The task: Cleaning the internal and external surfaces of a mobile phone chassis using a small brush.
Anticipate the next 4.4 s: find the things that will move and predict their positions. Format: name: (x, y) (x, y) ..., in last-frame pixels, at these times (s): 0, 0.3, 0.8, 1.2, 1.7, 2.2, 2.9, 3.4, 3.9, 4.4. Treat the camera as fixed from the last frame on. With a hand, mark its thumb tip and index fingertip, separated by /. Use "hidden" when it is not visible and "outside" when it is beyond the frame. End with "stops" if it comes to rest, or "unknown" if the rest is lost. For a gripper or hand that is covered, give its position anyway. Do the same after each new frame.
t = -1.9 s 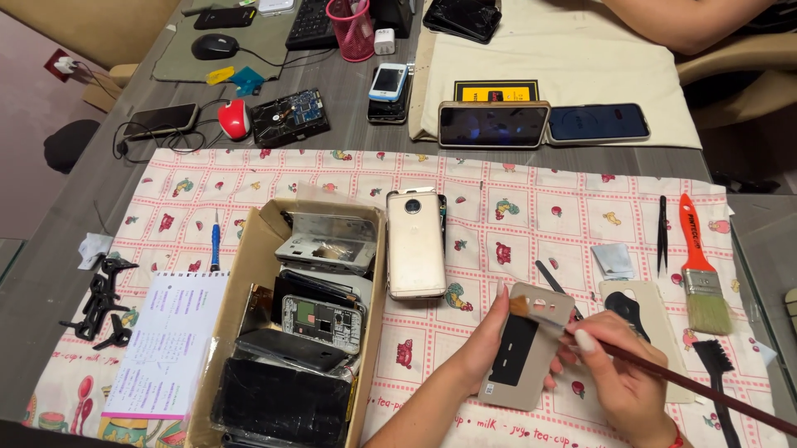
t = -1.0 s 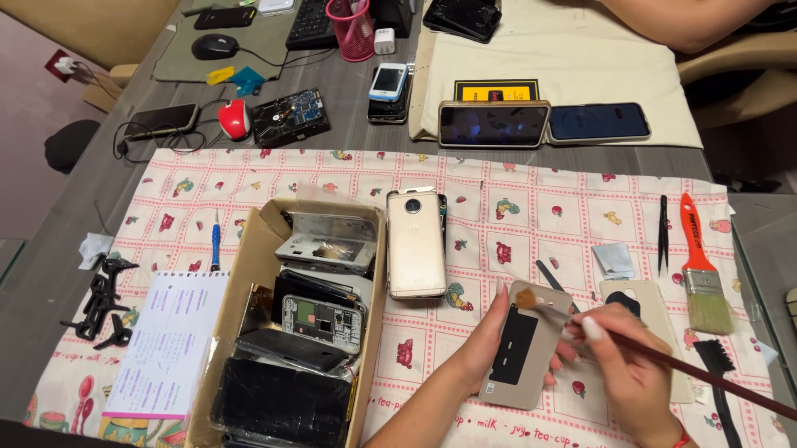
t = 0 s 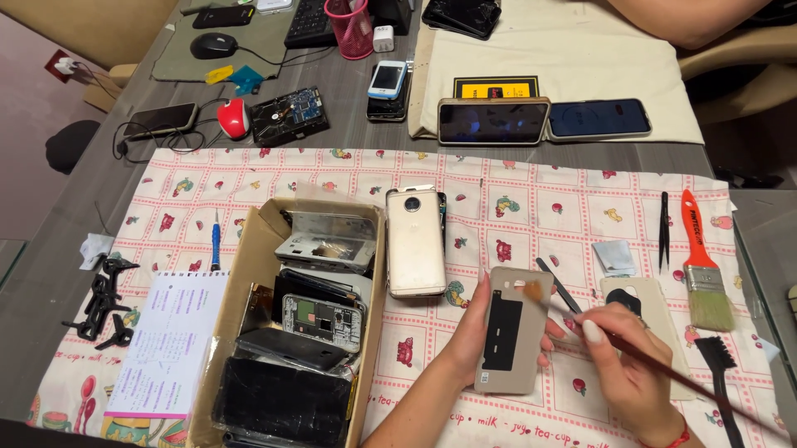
beige phone back cover with black patch: (513, 330) (511, 329) (511, 324) (511, 325) (511, 325) (514, 327) (520, 330) (529, 334) (527, 334) (520, 326)
small brush with long dark red handle: (658, 366) (663, 345) (669, 342) (664, 363) (666, 370) (695, 381) (705, 380) (670, 375) (648, 387) (661, 368)
left hand: (485, 274)/(557, 302) (483, 271)/(556, 292) (477, 269)/(549, 287) (473, 269)/(550, 298) (471, 270)/(549, 301) (475, 271)/(550, 297) (484, 273)/(562, 304) (498, 279)/(555, 295) stops
right hand: (593, 327)/(583, 321) (600, 319)/(585, 314) (597, 321)/(582, 323) (595, 321)/(586, 315) (594, 327)/(585, 320) (601, 329)/(591, 325) (595, 325)/(583, 320) (573, 336)/(559, 335) (565, 342)/(551, 336) (563, 345)/(553, 349)

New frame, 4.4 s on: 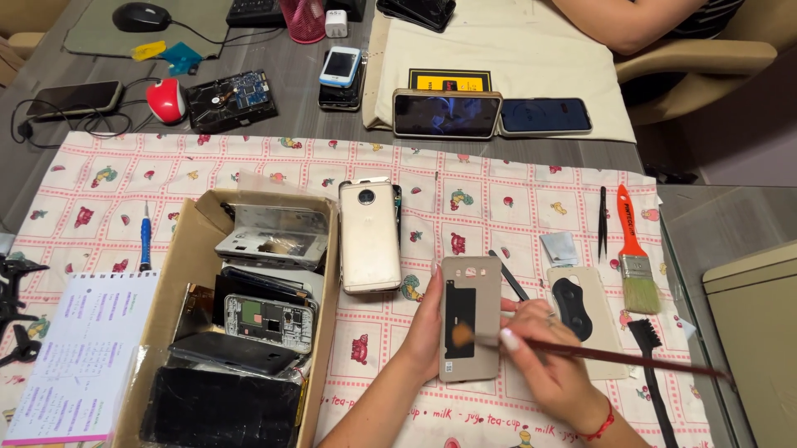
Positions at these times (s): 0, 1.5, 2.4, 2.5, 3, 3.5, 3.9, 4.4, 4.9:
small brush with long dark red handle: (598, 355) (606, 349) (582, 382) (578, 393) (557, 356) (596, 354) (566, 365) (601, 355) (560, 356)
left hand: (438, 267)/(501, 283) (421, 264)/(493, 281) (424, 264)/(492, 279) (424, 265)/(492, 276) (417, 262)/(489, 275) (419, 264)/(493, 280) (419, 263)/(489, 274) (421, 263)/(489, 275) (450, 270)/(512, 291)
right hand: (510, 337)/(502, 341) (514, 337)/(508, 345) (494, 350)/(487, 347) (485, 364)/(478, 363) (504, 351)/(515, 372) (518, 339)/(517, 350) (485, 364)/(480, 367) (528, 321)/(524, 325) (516, 322)/(514, 309)

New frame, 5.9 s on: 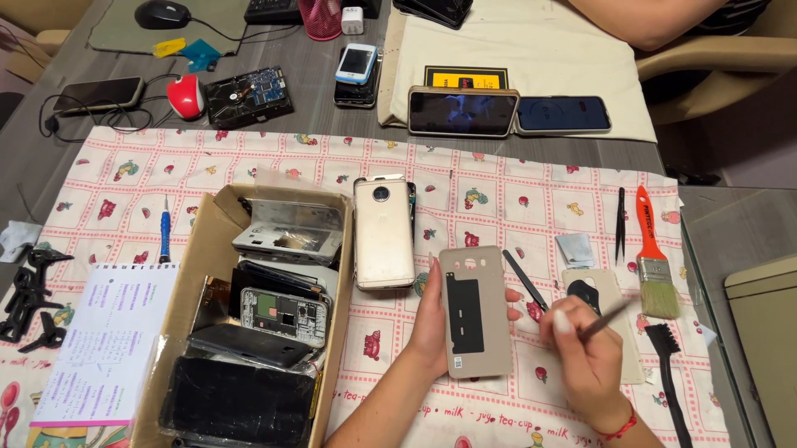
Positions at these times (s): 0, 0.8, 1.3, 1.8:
beige phone back cover with black patch: (474, 312) (463, 278) (388, 234) (355, 230)
small brush with long dark red handle: (600, 324) (533, 288) (435, 246) (366, 252)
left hand: (434, 259)/(502, 269) (455, 266)/(500, 268) (447, 282)/(444, 285) (425, 250)/(442, 249)
right hand: (559, 317)/(548, 339) (497, 313)/(491, 322) (423, 275)/(418, 254) (352, 272)/(351, 248)

